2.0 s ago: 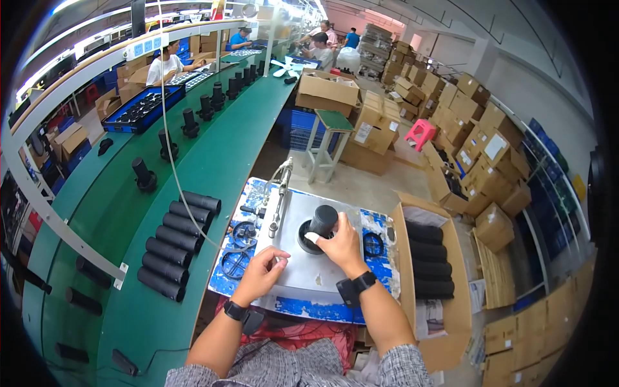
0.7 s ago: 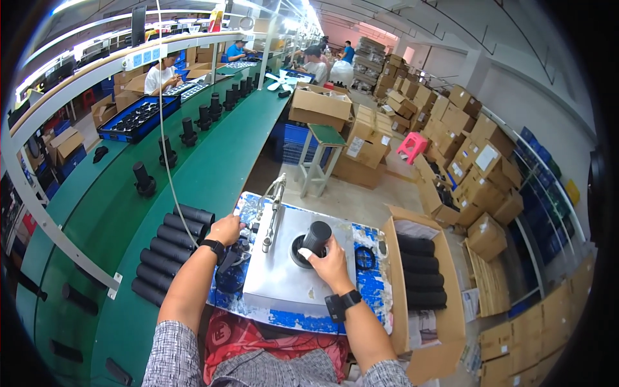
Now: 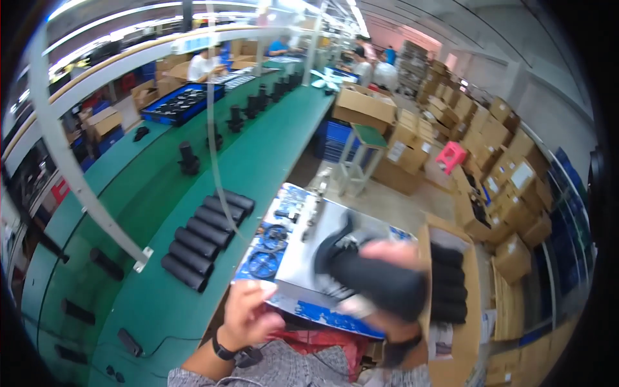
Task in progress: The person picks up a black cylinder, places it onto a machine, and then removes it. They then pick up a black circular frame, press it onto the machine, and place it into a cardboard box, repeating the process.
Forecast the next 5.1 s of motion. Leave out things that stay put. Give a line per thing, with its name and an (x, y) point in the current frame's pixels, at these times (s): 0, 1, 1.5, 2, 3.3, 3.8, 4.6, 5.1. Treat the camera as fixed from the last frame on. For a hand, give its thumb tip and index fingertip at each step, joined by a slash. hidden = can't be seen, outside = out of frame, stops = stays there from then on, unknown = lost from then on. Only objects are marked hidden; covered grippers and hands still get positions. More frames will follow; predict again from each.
black cylinder with ring base: (375, 278) (228, 207) (182, 180) stops
black circular frame: (400, 265) (400, 265) (393, 260) (370, 294) (348, 252) (348, 246) stops
left hand: (283, 308)/(274, 285) (158, 188)/(148, 174) (257, 295)/(249, 278) (357, 301)/(366, 295) (341, 262)/(333, 251) (341, 245)/(333, 234) (278, 211)/(282, 203) (340, 263)/(343, 253)
right hand: (352, 294)/(378, 245) (397, 292)/(399, 290) (397, 263)/(401, 253) (370, 308)/(387, 289) (348, 264)/(365, 254) (352, 254)/(366, 237) (340, 265)/(359, 238) (354, 247)/(360, 236)

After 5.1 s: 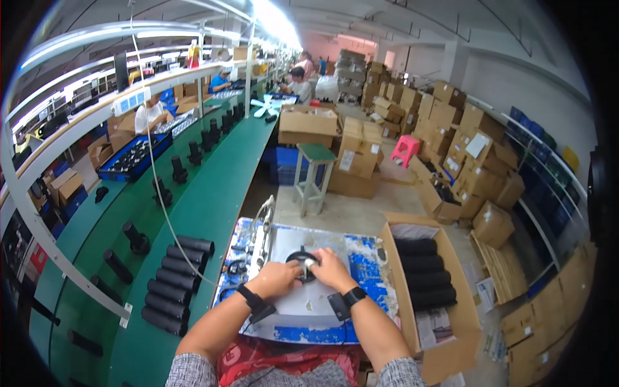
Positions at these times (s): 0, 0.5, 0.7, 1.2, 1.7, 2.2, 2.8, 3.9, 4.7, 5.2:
black circular frame: (302, 265) (304, 263) (303, 266) (300, 265) (300, 265) (300, 265) (300, 265) (300, 265) (304, 263) (231, 252)
black cylinder: (118, 266) (118, 266) (118, 266) (118, 266) (122, 258) (261, 278) (312, 248) (305, 254) (312, 247) (225, 318)
left hand: (300, 283)/(301, 273) (303, 284)/(306, 275) (302, 288)/(305, 279) (239, 285)/(240, 275) (126, 247)/(122, 234) (278, 295)/(271, 266) (281, 284)/(283, 279) (263, 271)/(266, 266) (233, 278)/(233, 269) (233, 327)/(210, 298)
right hand: (311, 264)/(315, 252) (310, 261)/(311, 251) (309, 262)/(311, 253) (336, 269)/(340, 262) (334, 297)/(339, 292) (271, 298)/(284, 270) (306, 259)/(322, 242) (305, 268)/(314, 250) (316, 250)/(328, 235) (245, 334)/(244, 306)

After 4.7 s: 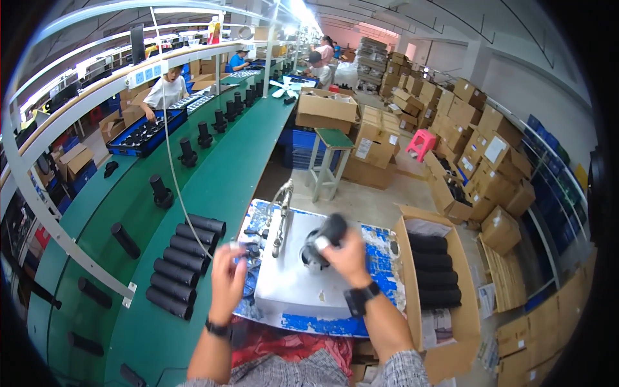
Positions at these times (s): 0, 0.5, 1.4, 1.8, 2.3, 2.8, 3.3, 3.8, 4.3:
black circular frame: (315, 252) (241, 232) (158, 204) stops
black cylinder: (328, 236) (240, 306) (154, 194) stops
black cylinder: (125, 240) (125, 240) (123, 267) (122, 281) (162, 320) (162, 320) (162, 320) (162, 320) hidden
black cylinder: (95, 293) (95, 293) hidden hidden hidden (95, 287) (165, 335) (164, 333) hidden
black cylinder: (85, 343) (85, 343) (85, 343) (85, 343) (85, 343) (85, 343) (85, 343) (87, 330) (171, 284)
left hand: (241, 264)/(242, 254) (241, 317)/(219, 286) (136, 221)/(127, 210) (116, 284)/(107, 262) (133, 311)/(126, 305) (95, 288)/(86, 276) (140, 326)/(137, 324) (86, 322)/(72, 311) (159, 256)/(158, 255)
right hand: (331, 240)/(343, 224) (252, 324)/(253, 295) (291, 298)/(292, 289) (300, 292)/(301, 288) (297, 290)/(299, 287) (296, 291)/(296, 286) (296, 292)/(295, 288) (294, 293)/(293, 286) (298, 298)/(294, 289)

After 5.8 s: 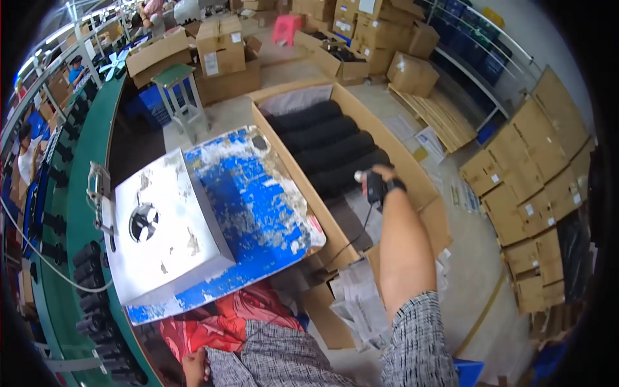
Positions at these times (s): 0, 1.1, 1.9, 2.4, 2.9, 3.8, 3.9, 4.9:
stack of black circular frames: (356, 193) (347, 186) (333, 166) (258, 190) (260, 201) (269, 203) (267, 204) (261, 211)
left hand: (202, 348)/(207, 364) (198, 344)/(200, 350) (201, 343)/(206, 358) (203, 345)/(213, 360) (202, 344)/(208, 358) (203, 344)/(207, 357) (203, 345)/(207, 357) (301, 262)/(301, 242)
right hand: (363, 173)/(364, 181) (358, 178)/(363, 183) (348, 140)/(353, 141) (262, 181)/(260, 184) (260, 176)/(259, 181) (280, 190)/(280, 197) (279, 192)/(279, 199) (372, 179)/(387, 167)

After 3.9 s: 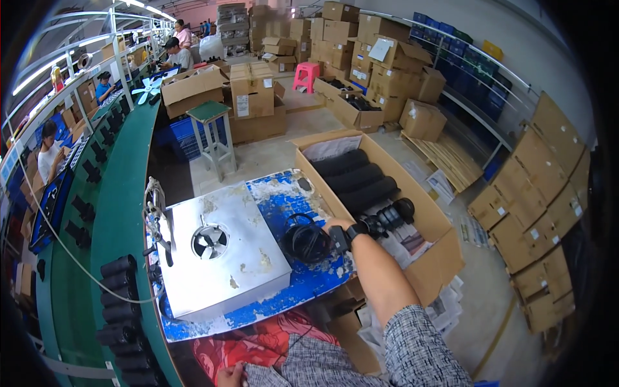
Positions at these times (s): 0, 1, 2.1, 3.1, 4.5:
stack of black circular frames: (308, 240) (309, 243) (301, 251) (306, 248) (295, 251)
stack of black circular frames: (401, 211) (406, 210) (387, 216) (375, 188) (326, 216)
bunch of black circular frames: (379, 223) (379, 223) (379, 223) (379, 223) (366, 226)
left hand: (243, 365)/(245, 376) (343, 285)/(344, 268) (339, 286)/(339, 268) stops
right hand: (319, 230)/(318, 236) (395, 219)/(406, 209) (386, 220)/(397, 206) (380, 183)/(372, 175) (387, 212)/(387, 209)

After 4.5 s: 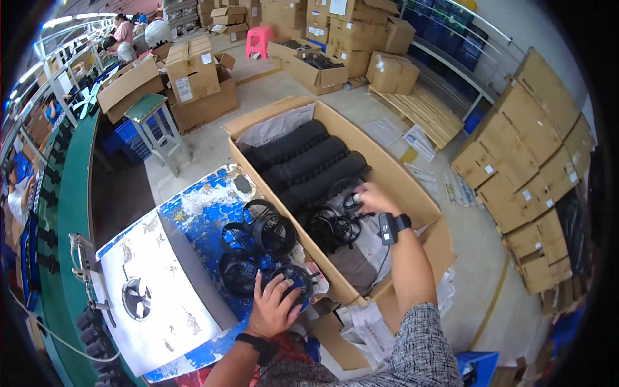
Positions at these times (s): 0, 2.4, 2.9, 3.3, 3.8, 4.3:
bunch of black circular frames: (337, 215) (325, 226) (291, 194) (200, 212) (206, 220) (206, 226)
right hand: (361, 197)/(360, 192) (325, 225)/(329, 211) (301, 184)/(305, 164) (206, 196)/(211, 199) (235, 211)/(230, 197) (259, 213)/(250, 204)

